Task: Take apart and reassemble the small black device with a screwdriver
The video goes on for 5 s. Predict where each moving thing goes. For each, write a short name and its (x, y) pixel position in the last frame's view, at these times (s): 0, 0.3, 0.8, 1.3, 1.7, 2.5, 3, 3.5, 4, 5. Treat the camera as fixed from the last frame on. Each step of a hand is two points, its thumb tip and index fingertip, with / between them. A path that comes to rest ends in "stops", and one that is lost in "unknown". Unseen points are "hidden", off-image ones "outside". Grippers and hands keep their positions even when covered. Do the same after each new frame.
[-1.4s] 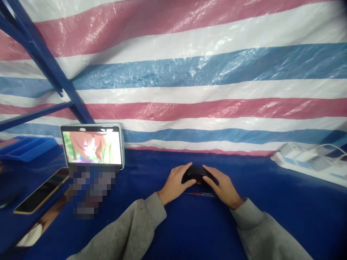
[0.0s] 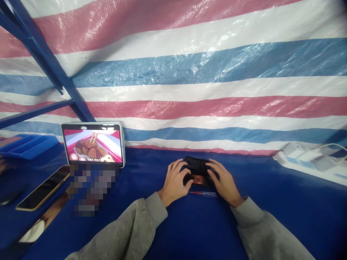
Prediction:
small green and brown circuit board: (197, 179) (198, 178) (202, 170) (203, 170) (202, 169) (202, 172) (202, 172) (202, 171) (203, 170) (203, 174)
left hand: (191, 181)/(192, 176) (192, 180)/(194, 176) (197, 175)/(199, 166) (198, 174)/(201, 164) (196, 174)/(199, 164) (194, 173)/(198, 164) (198, 176)/(199, 165) (198, 176)/(198, 164) (197, 176)/(197, 162) (199, 178)/(200, 166)
right hand: (210, 171)/(206, 165) (213, 169)/(209, 163) (205, 176)/(204, 163) (208, 175)/(206, 163) (207, 175)/(208, 164) (208, 176)/(208, 170) (209, 175)/(208, 168) (208, 177)/(207, 164) (208, 176)/(207, 165) (210, 175)/(209, 180)

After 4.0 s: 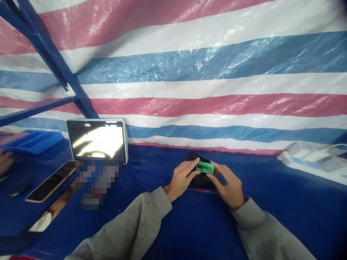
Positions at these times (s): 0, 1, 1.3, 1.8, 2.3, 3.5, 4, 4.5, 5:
black mouse top shell: (197, 157) (197, 157) (197, 157) (197, 157) (200, 162) (210, 160) (206, 166) (206, 172) (205, 175)
black mouse base: (202, 182) (202, 182) (202, 182) (205, 182) (205, 183) (208, 179) (206, 178) (206, 181) (205, 183)
small green and brown circuit board: (205, 168) (205, 171) (204, 174) (200, 177) (201, 178) (202, 175) (202, 176) hidden hidden
left hand: (200, 173)/(200, 160) (201, 176)/(202, 163) (198, 177)/(201, 171) (194, 178)/(196, 174) (195, 178)/(198, 174) (200, 176)/(200, 172) (200, 174)/(197, 155) (204, 183)/(201, 160) (199, 184)/(201, 160)
right hand: (210, 174)/(210, 162) (213, 173)/(211, 177) (213, 173)/(209, 175) (217, 170)/(211, 172) (216, 170)/(210, 173) (218, 165)/(218, 164) (219, 164)/(218, 164) (210, 180)/(207, 163) (209, 182)/(205, 165)

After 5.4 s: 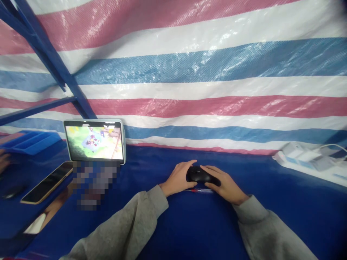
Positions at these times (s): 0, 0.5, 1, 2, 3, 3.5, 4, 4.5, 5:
black mouse base: (202, 183) (201, 183) (201, 183) (201, 167) (197, 171) stops
screwdriver with clear and red handle: (200, 190) (200, 190) (200, 190) (200, 190) (200, 191) (205, 168) (206, 166) stops
left hand: (196, 185)/(197, 162) (196, 185)/(197, 162) (196, 185)/(197, 163) (195, 173)/(195, 162) (181, 158)/(188, 159) (182, 160)/(186, 160) (189, 164)/(191, 161) (190, 165)/(189, 167) (194, 170)/(193, 171)
right hand: (205, 182)/(201, 167) (205, 181)/(199, 169) (205, 181)/(199, 169) (209, 175)/(206, 164) (209, 196)/(210, 194) (217, 170)/(215, 168) (219, 169)/(218, 166) (218, 170)/(218, 167) (221, 167)/(219, 163)

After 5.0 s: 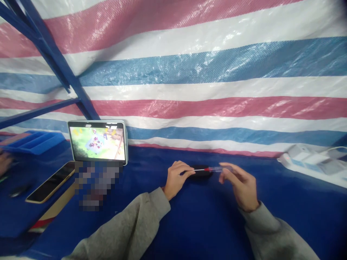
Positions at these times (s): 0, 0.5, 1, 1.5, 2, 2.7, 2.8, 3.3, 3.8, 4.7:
black mouse base: (200, 171) (202, 173) (204, 174) (204, 175) (205, 175) (207, 175) (209, 176) (210, 176) stops
screwdriver with clear and red handle: (210, 169) (227, 169) (223, 156) (223, 160) (220, 163) (225, 165) (225, 165) (225, 166) (227, 167) (227, 167)
left hand: (196, 172)/(195, 173) (202, 181)/(204, 172) (199, 179)/(205, 173) (199, 179)/(206, 173) (200, 180)/(206, 174) (200, 181)/(207, 176) stops
right hand: (224, 170)/(222, 165) (242, 166)/(238, 166) (228, 150)/(227, 149) (223, 155)/(223, 155) (218, 159)/(222, 151) (231, 168)/(230, 158) (231, 167)/(231, 158) (229, 167)/(227, 159) (231, 167)/(232, 159) (232, 168)/(232, 159)

